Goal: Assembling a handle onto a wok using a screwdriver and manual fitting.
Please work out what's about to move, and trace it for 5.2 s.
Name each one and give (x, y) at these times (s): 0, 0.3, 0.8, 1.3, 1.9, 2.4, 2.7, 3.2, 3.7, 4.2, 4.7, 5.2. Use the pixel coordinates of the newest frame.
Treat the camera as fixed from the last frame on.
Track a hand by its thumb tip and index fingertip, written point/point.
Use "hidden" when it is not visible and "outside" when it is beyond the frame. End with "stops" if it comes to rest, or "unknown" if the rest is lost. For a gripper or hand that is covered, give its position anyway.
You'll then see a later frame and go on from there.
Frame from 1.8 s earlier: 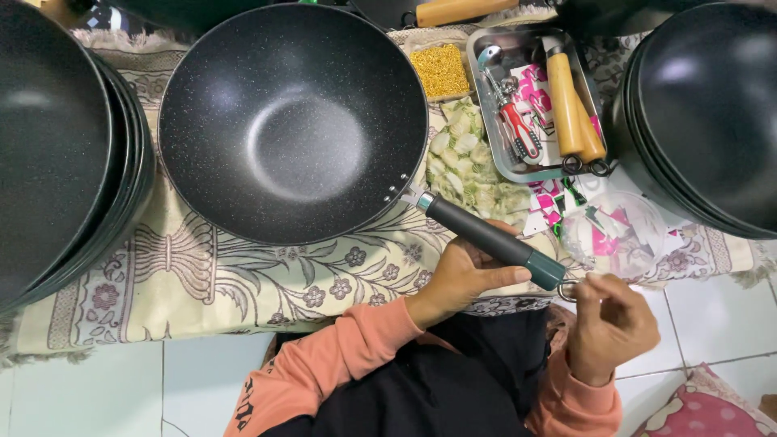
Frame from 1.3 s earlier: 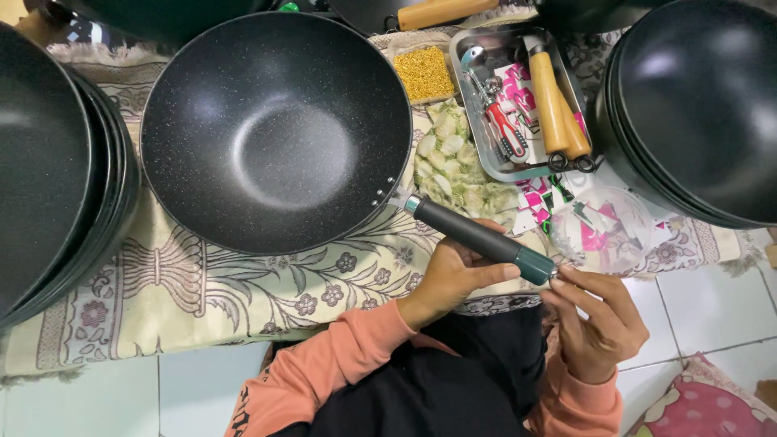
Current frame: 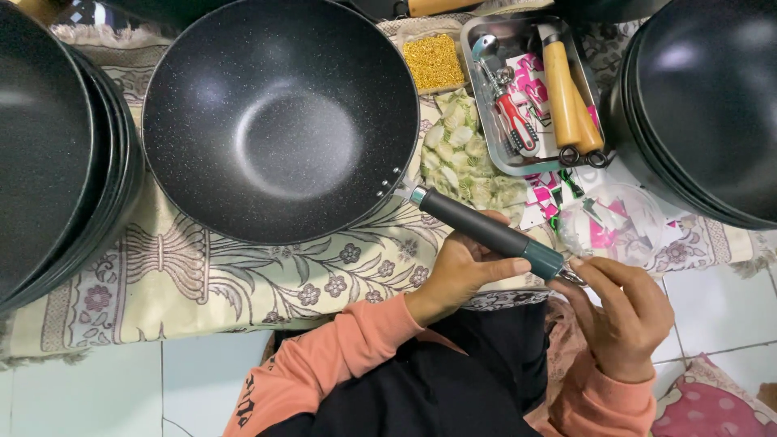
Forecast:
right hand: (553, 280)/(578, 262) (568, 266)/(578, 267) (581, 283)/(555, 268) (569, 270)/(561, 287) (548, 285)/(576, 259) (538, 294)/(571, 265) (564, 275)/(560, 276) (539, 287)/(577, 260) (567, 280)/(558, 271) (580, 266)/(557, 286) (541, 285)/(576, 262) (546, 285)/(570, 256)

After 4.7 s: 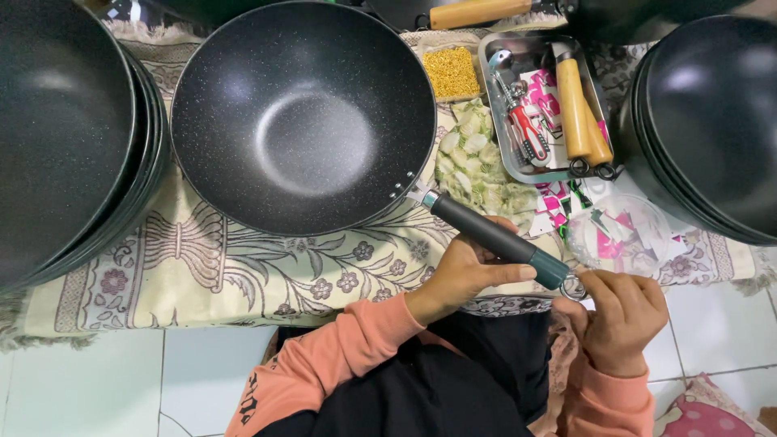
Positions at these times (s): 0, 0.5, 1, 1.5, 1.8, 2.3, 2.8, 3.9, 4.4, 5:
black speckled wok with green-tipped handle: (310, 124) (308, 123) (312, 122) (310, 123) (312, 123) (309, 126) (311, 123) (310, 125) (317, 125) (337, 153)
metal hanging ring screw: (574, 286) (576, 285) (571, 289) (573, 289) (569, 289) (570, 289) (572, 296) hidden (516, 370) (104, 431)
left hand: (522, 277)/(515, 233) (522, 278)/(516, 233) (523, 279)/(516, 234) (521, 280)/(515, 234) (523, 280)/(518, 235) (522, 279)/(514, 236) (522, 285)/(517, 239) (521, 286)/(515, 240) (424, 256)/(434, 226) (215, 303)/(264, 276)
right hand: (547, 291)/(582, 271) (552, 291)/(576, 265) (587, 270)/(567, 281) (544, 298)/(576, 266) (586, 271)/(557, 277) (583, 263)/(555, 312) (580, 269)/(588, 330) (565, 289)/(559, 291) (563, 318)/(529, 313) (399, 261)/(406, 227)

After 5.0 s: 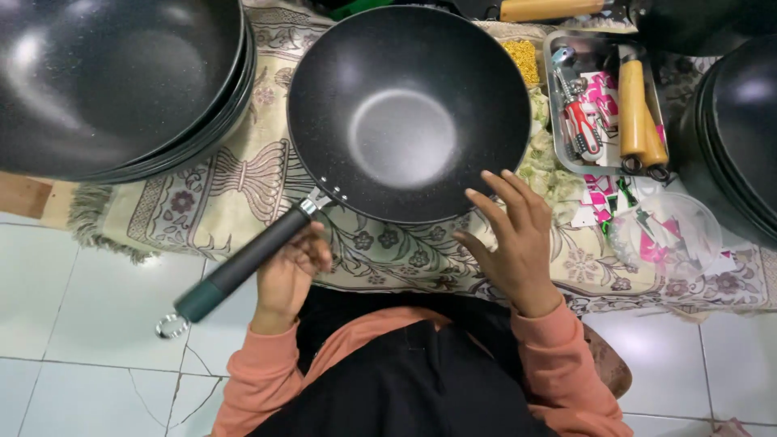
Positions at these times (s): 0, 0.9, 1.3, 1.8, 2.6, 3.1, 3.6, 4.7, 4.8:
black speckled wok with green-tipped handle: (407, 119) (417, 131) (372, 173) (378, 174) (377, 170) (385, 167) (455, 168) (454, 140) (450, 133)
metal hanging ring screw: (171, 325) (131, 272) hidden hidden hidden hidden (154, 196) (84, 219) (71, 225)
green and cream cloth: (550, 170) (550, 170) (550, 170) (539, 118) (523, 142) (547, 182) (499, 121) (360, 142) (364, 123)
left hand: (276, 237)/(319, 223) (330, 181)/(294, 144) (292, 232)/(253, 185) (299, 233)/(264, 177) (302, 225)/(265, 172) (298, 223)/(264, 174) (357, 176)/(336, 138) (336, 152)/(337, 113) (333, 148)/(334, 107)
right hand: (451, 224)/(467, 189) (431, 244)/(424, 243) (564, 191)/(595, 171) (532, 169)/(536, 164) (506, 162)/(502, 150) (534, 214)/(533, 180) (518, 145)/(495, 111) (353, 173)/(355, 116) (344, 147)/(352, 100)

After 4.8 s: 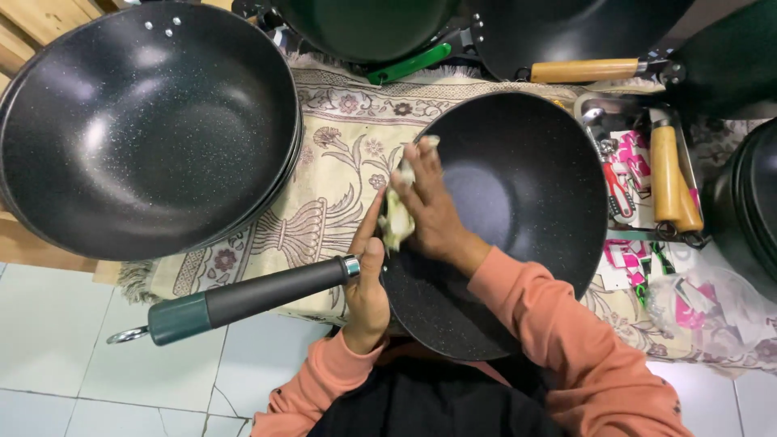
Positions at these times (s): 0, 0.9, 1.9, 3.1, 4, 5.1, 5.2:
metal hanging ring screw: (128, 335) (137, 324) (138, 365) (135, 357) (140, 364) (136, 348) (133, 346)
green and cream cloth: (402, 204) (463, 283) (490, 303) (445, 267) (578, 138) (547, 142) (543, 195)
left hand: (373, 240)/(373, 195) (367, 243)/(368, 222) (368, 257)/(370, 240) (374, 252)/(378, 236) (376, 257)/(384, 239) (366, 252)/(374, 237) (361, 251)/(367, 236)
right hand: (379, 215)/(388, 175) (452, 311)/(436, 264) (478, 330)/(456, 286) (434, 289)/(411, 245) (564, 147)/(555, 108) (546, 158)/(529, 121) (546, 207)/(537, 170)

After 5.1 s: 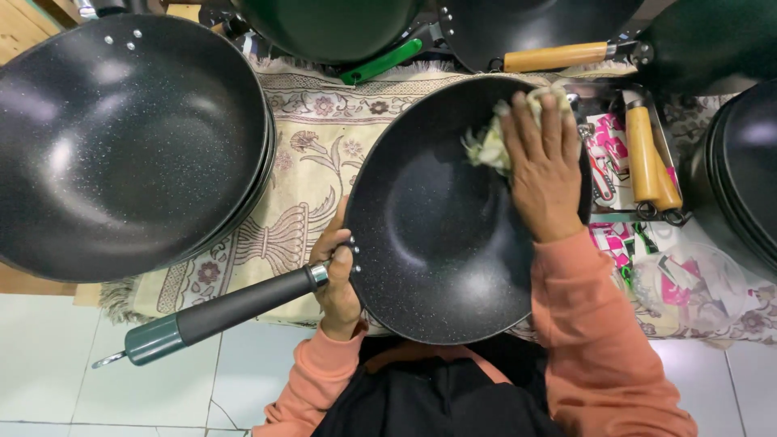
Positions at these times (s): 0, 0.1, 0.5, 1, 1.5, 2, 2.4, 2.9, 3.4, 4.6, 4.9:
black speckled wok with green-tipped handle: (465, 210) (461, 212) (449, 216) (447, 195) (445, 178) (449, 174) (456, 173) (457, 172) (444, 171) (390, 164) (387, 169)
metal hanging ring screw: (108, 361) (106, 359) (134, 371) (192, 397) (245, 423) (277, 430) (283, 424) (240, 382) (227, 399) outside (565, 430)
green and cream cloth: (512, 130) (515, 183) (387, 322) (416, 312) (421, 255) (346, 311) (321, 354) (442, 264) (463, 279) (531, 193) (522, 201)
left hand: (343, 250)/(350, 235) (338, 250)/(343, 234) (334, 260)/(331, 236) (302, 318)/(279, 267) (285, 371)/(295, 356) (310, 419)/(263, 348) (272, 342)/(274, 307) (295, 323)/(258, 290) (329, 282)/(329, 281) (476, 298)/(493, 285) (500, 309)/(515, 284)
right hand: (518, 146)/(498, 111) (521, 195)/(511, 159) (404, 343)/(382, 293) (437, 304)/(421, 288) (414, 255)/(397, 259) (333, 344)/(321, 301) (318, 401)/(286, 381) (424, 273)/(422, 249) (452, 302)/(453, 273) (526, 242)/(547, 180) (498, 248)/(498, 213)

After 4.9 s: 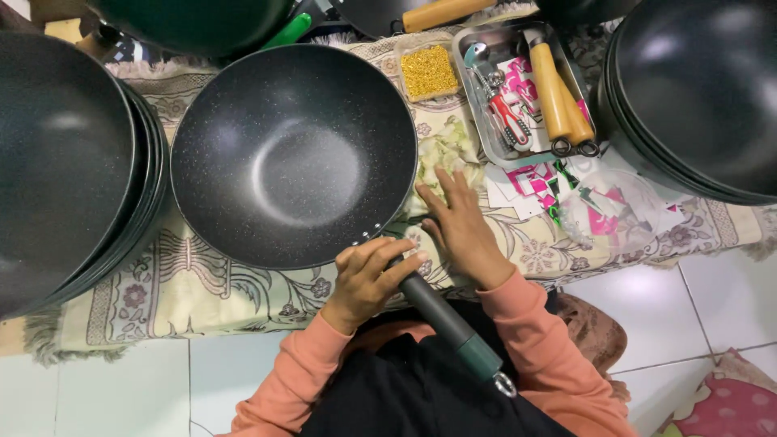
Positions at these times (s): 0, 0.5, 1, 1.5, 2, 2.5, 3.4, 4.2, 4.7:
black speckled wok with green-tipped handle: (297, 160) (303, 143) stops
metal hanging ring screw: (504, 385) (539, 313) stops
green and cream cloth: (444, 168) (429, 134) stops
small gold chain: hidden hidden hidden hidden (437, 53) (452, 94) (464, 173) (473, 182) (476, 185)
pink and white paper tag: hidden hidden hidden hidden hidden hidden (526, 177) (526, 177) (511, 189)
left hand: (417, 283)/(428, 256) (436, 292)/(444, 286) (454, 166)/(456, 162) (451, 167)/(452, 171) (454, 173)/(458, 170) (455, 170)/(464, 165) (469, 181)/(473, 172) (472, 186)/(478, 179) (472, 187)/(481, 180)
right hand: (422, 220)/(417, 185) (446, 174)/(433, 157) (446, 96)/(442, 85) (429, 83)/(431, 80) (434, 54)/(438, 55) (457, 103)/(458, 95) (456, 216)/(459, 214) (513, 210)/(516, 197) (518, 197)/(524, 174)

